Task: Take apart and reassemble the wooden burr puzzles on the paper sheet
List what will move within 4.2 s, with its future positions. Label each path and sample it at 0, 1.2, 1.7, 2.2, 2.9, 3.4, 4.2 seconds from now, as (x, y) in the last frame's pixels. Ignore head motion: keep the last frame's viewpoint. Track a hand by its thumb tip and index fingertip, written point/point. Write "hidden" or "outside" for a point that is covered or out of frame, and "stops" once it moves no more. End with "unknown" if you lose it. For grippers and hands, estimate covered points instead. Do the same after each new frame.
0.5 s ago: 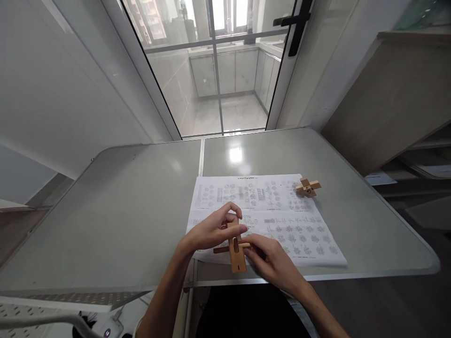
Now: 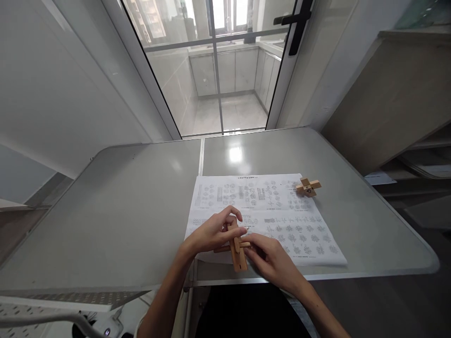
three-piece wooden cross burr puzzle: (236, 247) (237, 248) (238, 246) (242, 240) (241, 239) (244, 241) (249, 234)
left hand: (247, 229)/(242, 226) (245, 273)/(248, 226) (248, 269)/(251, 226) (256, 264)/(251, 218) (256, 265)/(250, 220) (254, 265)/(253, 222) (259, 256)/(252, 218)
right hand: (244, 248)/(235, 249) (244, 247)/(237, 248) (246, 246)/(240, 248) (250, 240)/(242, 240) (249, 241)/(243, 239) (251, 242)/(247, 245) (251, 239)/(250, 242)

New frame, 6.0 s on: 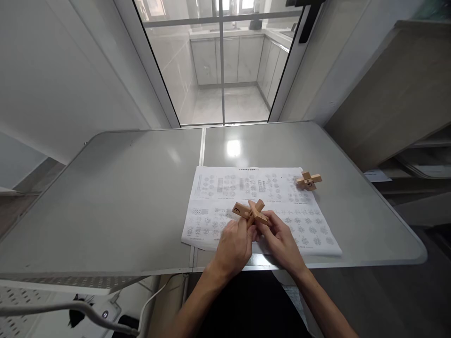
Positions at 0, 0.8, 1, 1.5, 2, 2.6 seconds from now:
left hand: (253, 226)/(257, 227) (261, 237)/(250, 213) (261, 239)/(236, 198) (257, 220)/(252, 203) (256, 223)/(251, 201) (265, 222)/(256, 203)
right hand: (257, 219)/(254, 222) (257, 220)/(254, 225) (255, 222)/(254, 229) (256, 222)/(257, 230) (261, 219)/(263, 228) (268, 216)/(267, 226)

